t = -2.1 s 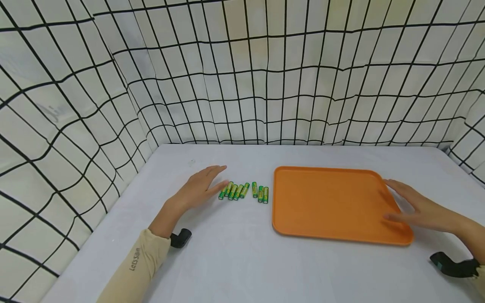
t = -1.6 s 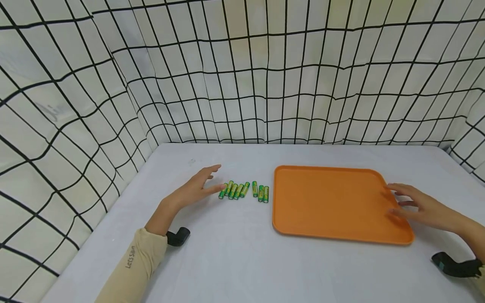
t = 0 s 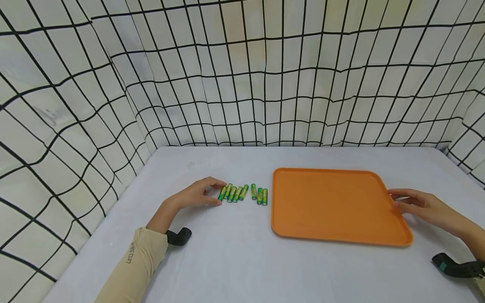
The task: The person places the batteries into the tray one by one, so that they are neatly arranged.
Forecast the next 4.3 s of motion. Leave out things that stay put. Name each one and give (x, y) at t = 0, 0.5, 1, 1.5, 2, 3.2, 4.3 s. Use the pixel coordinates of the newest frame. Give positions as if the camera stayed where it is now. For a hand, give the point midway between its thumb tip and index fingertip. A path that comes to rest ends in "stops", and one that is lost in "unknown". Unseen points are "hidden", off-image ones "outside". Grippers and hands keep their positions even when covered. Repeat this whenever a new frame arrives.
green and yellow battery: (222, 194) (223, 193) (223, 191) (226, 188) (233, 184) (267, 168) (308, 164)
left hand: (215, 194) (214, 193) (215, 191) (218, 189) (225, 184) (257, 171) (296, 166)

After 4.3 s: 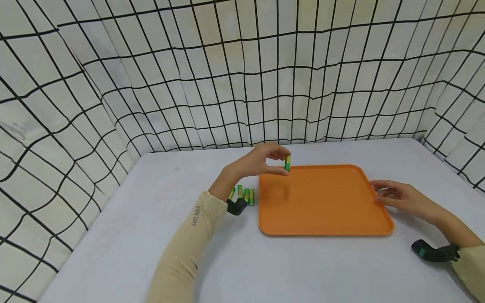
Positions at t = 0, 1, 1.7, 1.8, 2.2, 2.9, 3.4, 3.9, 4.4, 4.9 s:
green and yellow battery: (288, 162) (313, 166) (332, 171) (335, 171) (343, 173) (361, 176) (364, 179) (364, 184) stops
left hand: (279, 165) (304, 168) (322, 172) (325, 172) (333, 173) (351, 176) (354, 179) (356, 185) stops

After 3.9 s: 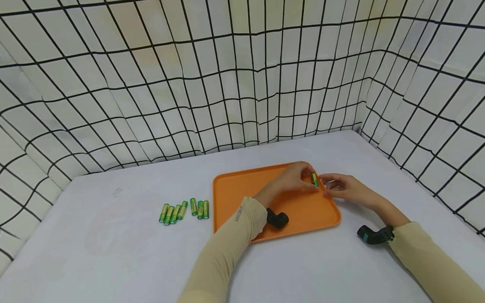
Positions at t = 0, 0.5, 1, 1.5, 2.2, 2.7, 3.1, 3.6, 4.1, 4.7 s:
left hand: (307, 182) (309, 182) (308, 183) (304, 182) (299, 177) (288, 174) (276, 175) (261, 178) (239, 181) (206, 186)

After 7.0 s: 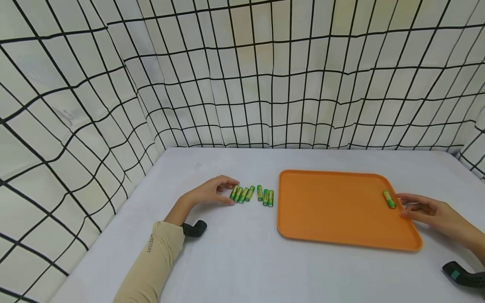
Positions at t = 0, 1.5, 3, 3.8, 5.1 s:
green and yellow battery: (234, 193) (232, 188) (255, 181) (277, 174) (310, 173)
left hand: (228, 192) (226, 189) (247, 182) (270, 176) (302, 175)

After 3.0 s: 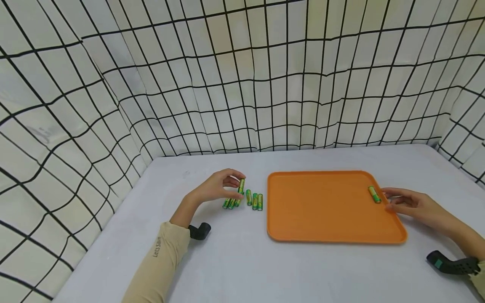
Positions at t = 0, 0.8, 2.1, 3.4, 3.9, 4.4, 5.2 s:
green and yellow battery: (242, 186) (263, 177) (295, 174) (334, 181) (349, 187) (359, 189) (369, 189)
left hand: (235, 187) (256, 179) (287, 177) (326, 182) (341, 188) (352, 189) (360, 190)

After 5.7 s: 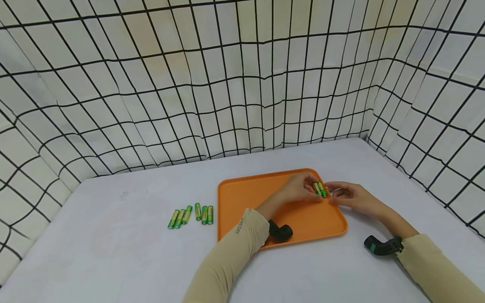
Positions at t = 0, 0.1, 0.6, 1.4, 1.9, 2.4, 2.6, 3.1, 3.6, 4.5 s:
left hand: (310, 190) (311, 190) (311, 191) (309, 190) (309, 189) (307, 187) (304, 186) (299, 184) (293, 183) (280, 190)

